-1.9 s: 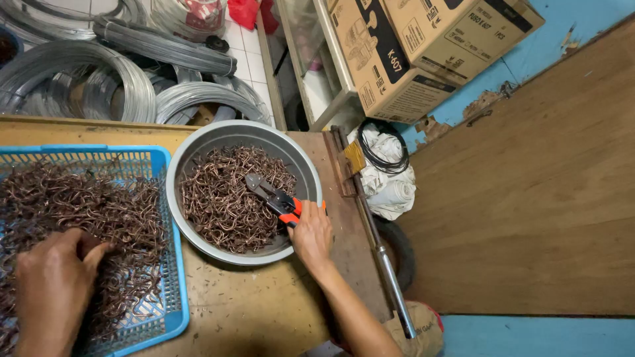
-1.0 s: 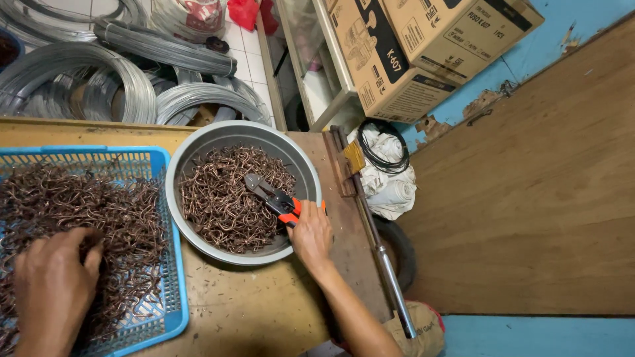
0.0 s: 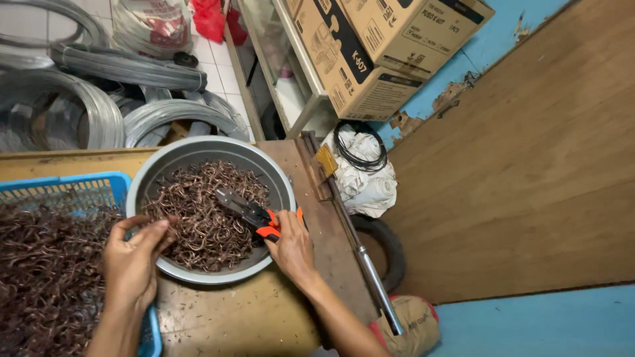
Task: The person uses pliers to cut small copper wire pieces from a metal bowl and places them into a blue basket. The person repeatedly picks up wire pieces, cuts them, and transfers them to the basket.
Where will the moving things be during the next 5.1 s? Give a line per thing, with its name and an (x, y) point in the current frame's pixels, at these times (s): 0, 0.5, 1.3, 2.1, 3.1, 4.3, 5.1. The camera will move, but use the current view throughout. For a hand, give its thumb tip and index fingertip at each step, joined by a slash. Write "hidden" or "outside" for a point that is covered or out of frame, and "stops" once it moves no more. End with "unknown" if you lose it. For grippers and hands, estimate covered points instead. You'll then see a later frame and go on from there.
orange and black cutting pliers: (255, 216) (252, 217) (239, 229) (240, 227) (242, 219) (248, 215) (248, 216)
small bent copper wire piece: (167, 221) (192, 220) (191, 217) (196, 218) (199, 217) hidden hidden
left hand: (163, 228)/(146, 218) (192, 229)/(184, 209) (182, 229)/(184, 220) (188, 231)/(190, 220) (196, 231)/(192, 219) (199, 235)/(194, 218) (190, 240)/(191, 219)
right hand: (267, 240)/(277, 228) (258, 240)/(258, 231) (252, 257)/(250, 232) (249, 252)/(253, 235) (272, 242)/(267, 208) (283, 228)/(280, 220) (273, 236)/(278, 222)

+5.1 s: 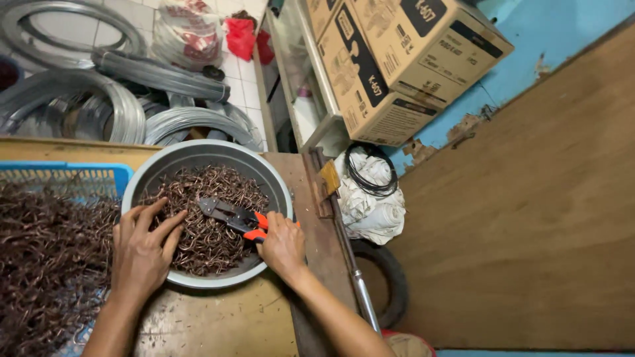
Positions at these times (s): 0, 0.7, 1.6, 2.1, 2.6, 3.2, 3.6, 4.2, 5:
orange and black cutting pliers: (241, 219) (239, 219) (247, 219) (245, 233) (242, 233) (253, 235) (261, 226) (263, 223) (251, 232)
small bent copper wire piece: hidden hidden (136, 205) (188, 200) (188, 201) (200, 203) (209, 217) (210, 210) (214, 212)
left hand: (178, 234)/(182, 213) (89, 254)/(85, 230) (128, 203)/(124, 198) (183, 197)/(178, 194) (182, 201)/(182, 196) (196, 215)/(195, 197) (205, 224)/(206, 213) (202, 214)/(205, 203) (204, 215)/(208, 209)
right hand: (264, 243)/(271, 228) (264, 240)/(271, 227) (259, 240)/(264, 227) (256, 257)/(259, 239) (264, 263)/(260, 239) (261, 252)/(258, 236) (300, 236)/(284, 234) (279, 255)/(272, 222) (280, 262)/(268, 244)

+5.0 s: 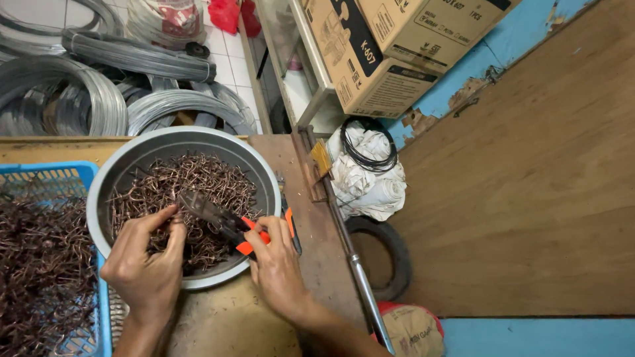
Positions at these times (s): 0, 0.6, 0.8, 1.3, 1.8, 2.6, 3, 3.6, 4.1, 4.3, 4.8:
orange and black cutting pliers: (230, 226) (229, 227) (227, 226) (223, 226) (224, 223) (221, 217) (220, 214) (225, 213) (232, 214) stops
small bent copper wire piece: (180, 210) (183, 212) (183, 210) (179, 211) (180, 210) (176, 209) (172, 208) (166, 206) (179, 213) hidden hidden
left hand: (168, 214)/(172, 208) (174, 215)/(173, 210) (172, 214)/(175, 210) (168, 214)/(167, 207) (172, 212)/(170, 206) (170, 211)/(165, 207) (166, 213)/(164, 205) (154, 212)/(154, 203) (176, 223)/(171, 211) (179, 230)/(175, 210) (135, 256)/(140, 235)
right hand: (265, 257)/(249, 239) (266, 258)/(250, 239) (264, 253)/(242, 232) (243, 258)/(242, 239) (240, 251)/(245, 215) (244, 234)/(244, 230) (245, 231)/(246, 227) (249, 235)/(247, 207) (251, 241)/(258, 215) (257, 235)/(259, 215) (258, 241)/(259, 220)

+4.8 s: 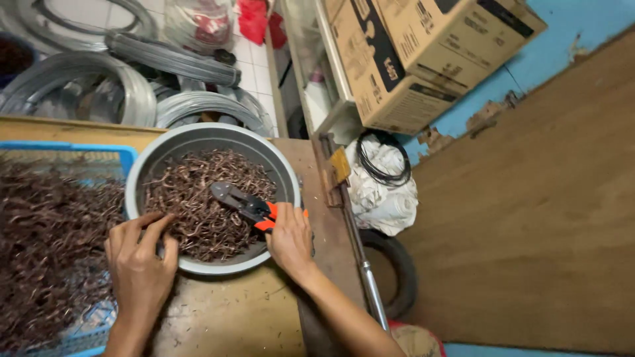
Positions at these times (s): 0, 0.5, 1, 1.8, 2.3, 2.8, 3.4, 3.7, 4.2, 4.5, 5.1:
orange and black cutting pliers: (253, 207) (251, 204) (252, 204) (254, 202) (250, 215) (238, 227) (223, 234) (225, 232) (231, 231) (232, 226) (241, 215)
small bent copper wire piece: hidden hidden hidden (82, 235) (107, 213) (148, 204) (164, 198) (164, 198) (166, 200) (166, 202) (168, 194)
left hand: (164, 234)/(171, 215) (81, 254)/(62, 232) (87, 250)/(90, 231) (76, 245)/(79, 225) (103, 219)/(96, 207) (142, 209)/(135, 198) (158, 201)/(154, 192) (158, 202)/(153, 191) (162, 202)/(155, 196) (163, 205)/(153, 198) (163, 197)/(151, 191)
right hand: (274, 233)/(278, 213) (268, 232)/(275, 211) (267, 232)/(274, 215) (267, 231)/(275, 211) (264, 238)/(269, 227) (240, 245)/(250, 244) (225, 265)/(236, 253) (227, 265)/(238, 253) (257, 269)/(246, 247) (269, 263)/(244, 241) (272, 251)/(264, 225)

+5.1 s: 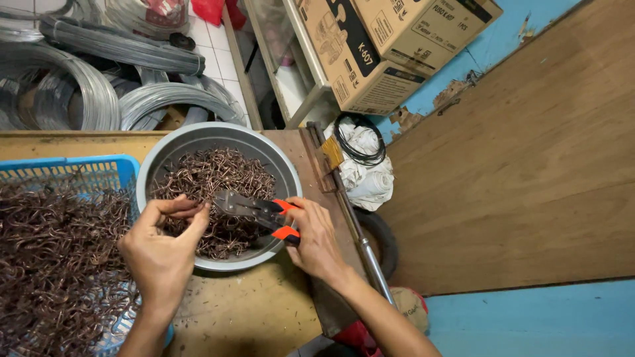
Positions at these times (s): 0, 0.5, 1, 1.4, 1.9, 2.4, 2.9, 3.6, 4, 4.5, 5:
orange and black cutting pliers: (265, 214) (260, 210) (243, 220) (245, 216) (243, 218) (233, 222) (232, 218) (236, 214) (255, 197) (250, 210) (250, 213)
small bent copper wire piece: (207, 203) (206, 198) (197, 198) (196, 200) (197, 202) (194, 204) (189, 205) (192, 204) (196, 200) hidden hidden
left hand: (203, 206)/(192, 202) (201, 205)/(187, 197) (191, 200)/(178, 199) (187, 200)/(178, 199) (190, 205)/(185, 203) (187, 202)/(185, 206) (184, 203)/(180, 207) (187, 206)/(179, 206) (187, 200)/(179, 198) (214, 225)/(213, 209) (215, 237)/(215, 231)
right hand: (295, 244)/(290, 222) (299, 233)/(283, 196) (266, 252)/(262, 212) (275, 242)/(267, 206) (259, 241)/(258, 212) (245, 253)/(249, 211) (245, 240)/(252, 211) (257, 234)/(257, 226) (269, 219)/(276, 211) (281, 229)/(282, 217) (271, 232)/(281, 219)

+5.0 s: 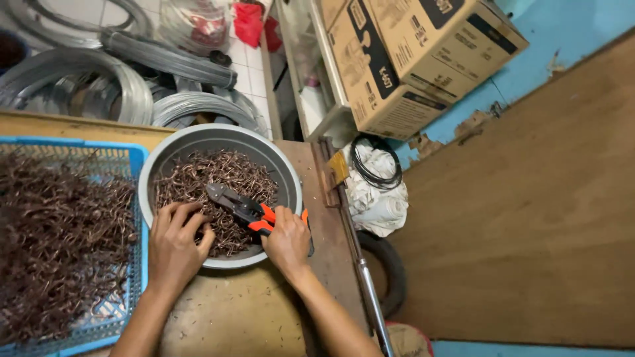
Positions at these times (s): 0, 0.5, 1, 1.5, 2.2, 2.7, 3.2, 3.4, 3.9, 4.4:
small bent copper wire piece: hidden hidden hidden hidden (123, 226) (109, 211) (141, 238) (126, 240) hidden hidden
left hand: (206, 226)/(207, 221) (119, 241)/(115, 216) (134, 240)/(124, 239) (128, 243)/(128, 229) (122, 233)/(121, 222) (106, 219)/(105, 206) (136, 245)/(136, 233) (119, 249)/(130, 226) (104, 264)/(107, 231) (85, 258)/(76, 230)

